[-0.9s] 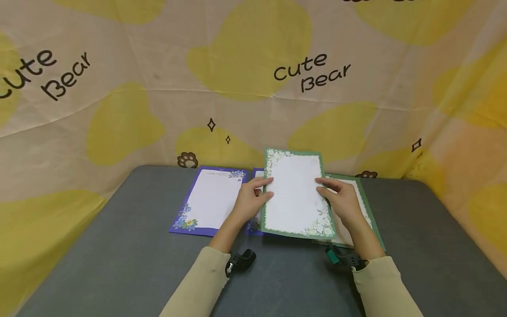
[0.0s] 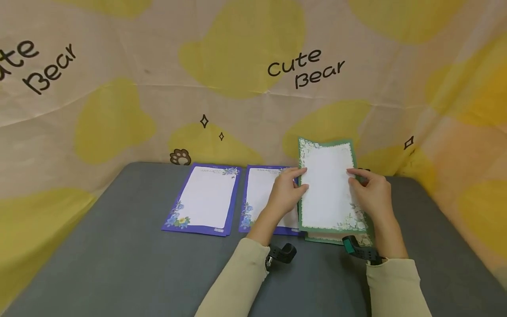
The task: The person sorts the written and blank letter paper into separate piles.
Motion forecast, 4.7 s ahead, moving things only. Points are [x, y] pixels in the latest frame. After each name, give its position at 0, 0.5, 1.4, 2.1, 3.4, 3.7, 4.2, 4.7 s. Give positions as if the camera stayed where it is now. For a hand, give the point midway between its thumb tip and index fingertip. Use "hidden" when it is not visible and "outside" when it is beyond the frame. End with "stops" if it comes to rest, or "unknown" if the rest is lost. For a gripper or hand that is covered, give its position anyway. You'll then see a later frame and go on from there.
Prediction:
green-bordered floral letter paper: [329, 185] [342, 191] [333, 204] stops
purple-bordered floral letter paper: [268, 199] [268, 199] [268, 199] [268, 199] [268, 199] [268, 199] [268, 199] [282, 196]
left hand: [306, 178] [317, 184] [310, 199] [311, 194] [264, 196] [263, 200] stops
right hand: [347, 174] [360, 179] [350, 194] [352, 196] [282, 198] [278, 204] stops

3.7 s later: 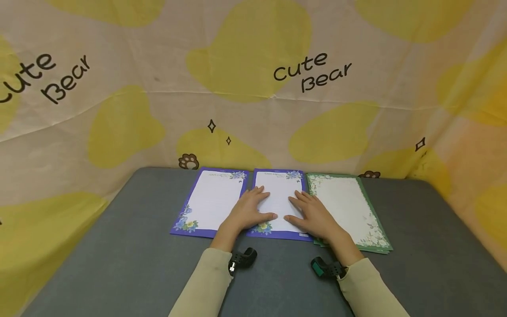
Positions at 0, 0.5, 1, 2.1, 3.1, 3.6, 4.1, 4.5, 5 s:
purple-bordered floral letter paper: [280, 203] [280, 203] [281, 202] [282, 197] [285, 193] [278, 192] [258, 185] [239, 187] [222, 192]
left hand: [270, 204] [271, 205] [270, 205] [272, 198] [260, 181] [252, 180] [232, 176] [215, 176] [196, 180]
right hand: [285, 208] [286, 207] [286, 206] [300, 191] [302, 184] [295, 184] [277, 180] [258, 181] [240, 190]

